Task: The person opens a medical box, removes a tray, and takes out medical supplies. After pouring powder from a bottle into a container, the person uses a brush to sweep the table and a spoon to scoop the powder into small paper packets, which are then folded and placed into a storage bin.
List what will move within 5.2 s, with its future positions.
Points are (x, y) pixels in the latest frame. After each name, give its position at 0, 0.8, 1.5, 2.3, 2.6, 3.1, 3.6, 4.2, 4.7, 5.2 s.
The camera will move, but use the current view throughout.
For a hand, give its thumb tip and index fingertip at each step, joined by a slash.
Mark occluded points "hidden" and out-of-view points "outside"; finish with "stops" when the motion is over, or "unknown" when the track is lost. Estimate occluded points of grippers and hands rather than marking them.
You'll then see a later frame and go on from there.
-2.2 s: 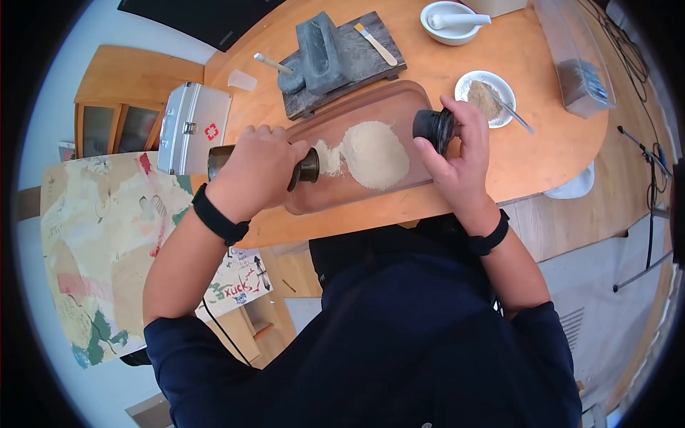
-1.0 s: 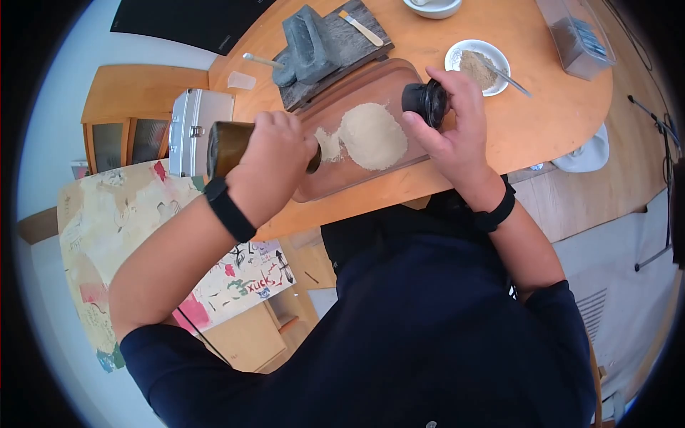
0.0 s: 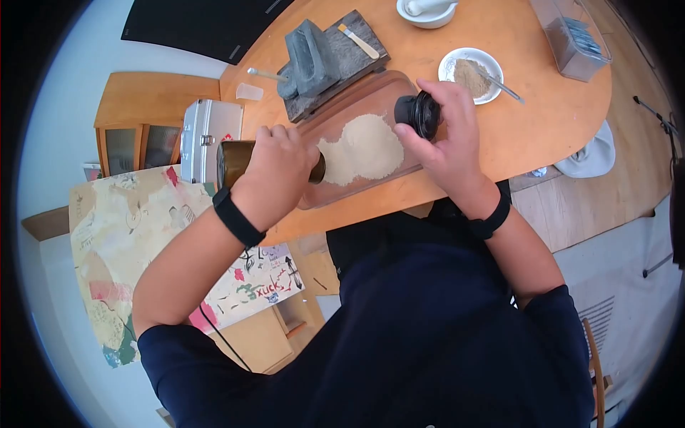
brown glass bottle: (263, 164) (266, 174) (253, 174) (248, 166) (231, 164) (218, 164) (231, 119) (225, 148) (225, 150) (205, 71)
dark bottle stopper: (417, 113) (413, 115) (411, 115) (406, 116) (382, 121) (361, 124) (332, 136) (178, 154) (198, 146) (172, 65)
left hand: (286, 173)/(297, 152) (282, 190)/(299, 158) (268, 192)/(285, 151) (275, 185)/(231, 146) (249, 179)/(205, 146) (226, 166)/(195, 153) (229, 116)/(205, 114) (236, 155)/(204, 144) (233, 155)/(207, 142) (198, 61)/(186, 64)
right hand: (401, 127)/(421, 83) (401, 130)/(417, 86) (398, 131)/(415, 86) (398, 132)/(412, 87) (386, 138)/(394, 89) (371, 135)/(381, 88) (347, 148)/(357, 95) (194, 165)/(178, 138) (204, 167)/(174, 144) (338, 163)/(302, 123)

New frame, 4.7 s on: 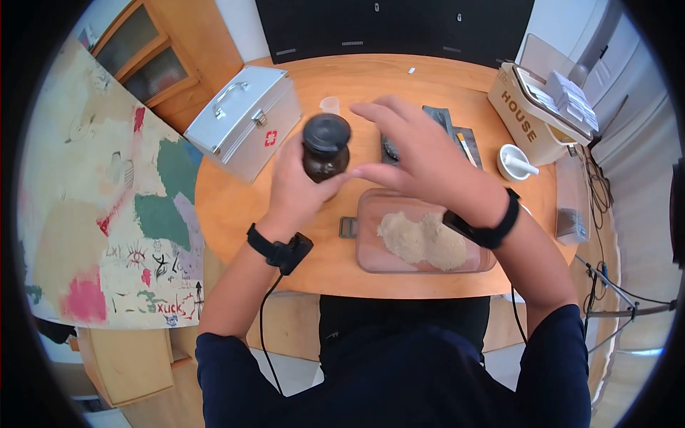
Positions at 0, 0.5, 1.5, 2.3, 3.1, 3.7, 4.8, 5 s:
brown glass bottle: (325, 158) (342, 59) (341, 79) stops
dark bottle stopper: (326, 133) (332, 19) (331, 48) stops
left hand: (347, 175)/(320, 133) (357, 47)/(330, 32) (352, 69)/(338, 62) (336, 233)/(328, 210) (360, 233)/(357, 215) (345, 225)/(334, 206) (323, 166)/(327, 161) (329, 165)/(331, 161)
right hand: (360, 172)/(353, 112) (516, 260)/(526, 230) (550, 243)/(556, 229) (551, 230)/(550, 229) (504, 255)/(498, 260) (519, 249)/(514, 254) (525, 243)/(522, 246) (513, 244)/(509, 248)

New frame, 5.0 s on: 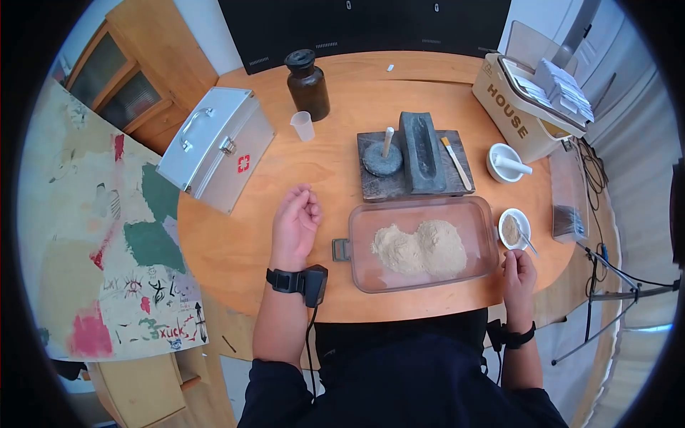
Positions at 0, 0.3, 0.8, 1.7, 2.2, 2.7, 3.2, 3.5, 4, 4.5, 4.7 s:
small plastic measuring cup: (303, 126) (303, 126) (305, 126) (315, 135) stops
left hand: (304, 192)/(307, 186) (308, 168)/(304, 161) (314, 122)/(297, 116) (337, 256)/(329, 236) (329, 287)/(323, 277) (334, 291)/(330, 282) (341, 292)/(338, 284) (344, 290)/(337, 283) (212, 216)/(196, 193) (297, 269)/(285, 242) (303, 277)/(293, 248)
right hand: (508, 254)/(504, 257) (507, 260)/(500, 262) (512, 260)/(504, 259) (506, 263)/(503, 261) (515, 262)/(514, 262) (556, 114)/(541, 106) (537, 89)/(526, 82) (545, 72)/(538, 56) (562, 83)/(561, 67) (536, 94)/(531, 83) (533, 106)/(529, 96)

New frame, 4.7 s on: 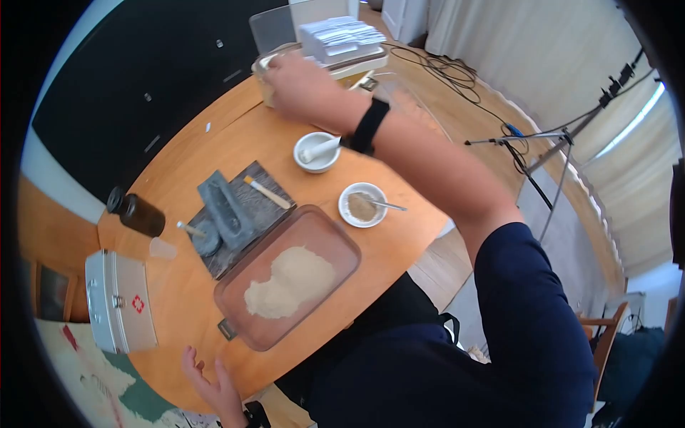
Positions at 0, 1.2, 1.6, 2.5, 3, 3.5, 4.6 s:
clear plastic storage bin: (412, 109) (412, 109) (412, 109) (404, 123) stops
left hand: (215, 365)/(193, 350) (216, 321)/(216, 268) (208, 363)/(182, 338) (235, 365)/(211, 356) (238, 363)/(217, 354) stops
right hand: (278, 92)/(273, 85) (230, 314)/(209, 263) (379, 143)/(391, 113) (400, 125)/(421, 107) (402, 120)/(427, 104) (400, 124)/(423, 108) (402, 123)/(423, 108)

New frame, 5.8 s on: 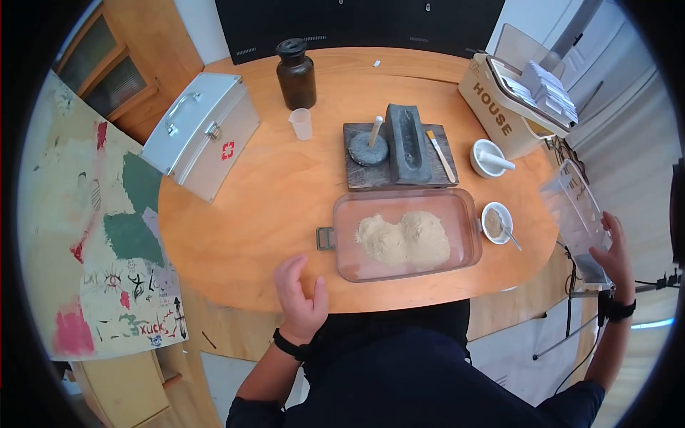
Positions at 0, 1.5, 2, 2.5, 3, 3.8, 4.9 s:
clear plastic storage bin: (578, 223) (411, 58) (389, 80) stops
right hand: (597, 250)/(605, 211) (460, 64)/(435, 22) (410, 81)/(397, 55) (413, 78)/(399, 51) (435, 86)/(439, 87) (490, 256)/(490, 250) (488, 267)/(488, 262)

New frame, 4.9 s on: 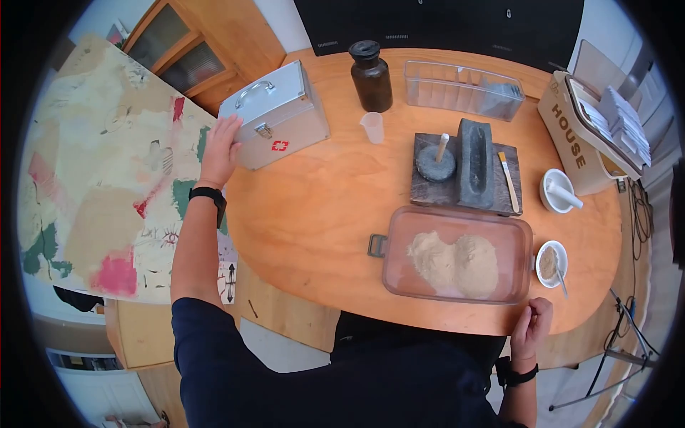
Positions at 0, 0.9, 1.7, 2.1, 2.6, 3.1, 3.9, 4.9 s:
silver first aid box: (274, 114) (282, 117) (287, 102) stops
small wooden brush: (508, 182) (508, 182) (508, 182) (508, 182) (508, 182) (510, 182) (485, 267) (253, 218)
left hand: (235, 143)/(240, 119) (310, 125)/(299, 99) (355, 220)/(349, 187) (375, 299)/(376, 282) (372, 293)/(371, 280) (379, 297)/(382, 289) (411, 316)/(417, 303) (243, 234)/(244, 227)
right hand: (529, 309)/(531, 304) (528, 308)/(531, 303) (532, 307)/(530, 306) (537, 307)/(545, 303) (583, 257)/(586, 257) (522, 203)/(530, 207) (481, 298)/(480, 295) (491, 312)/(490, 314)

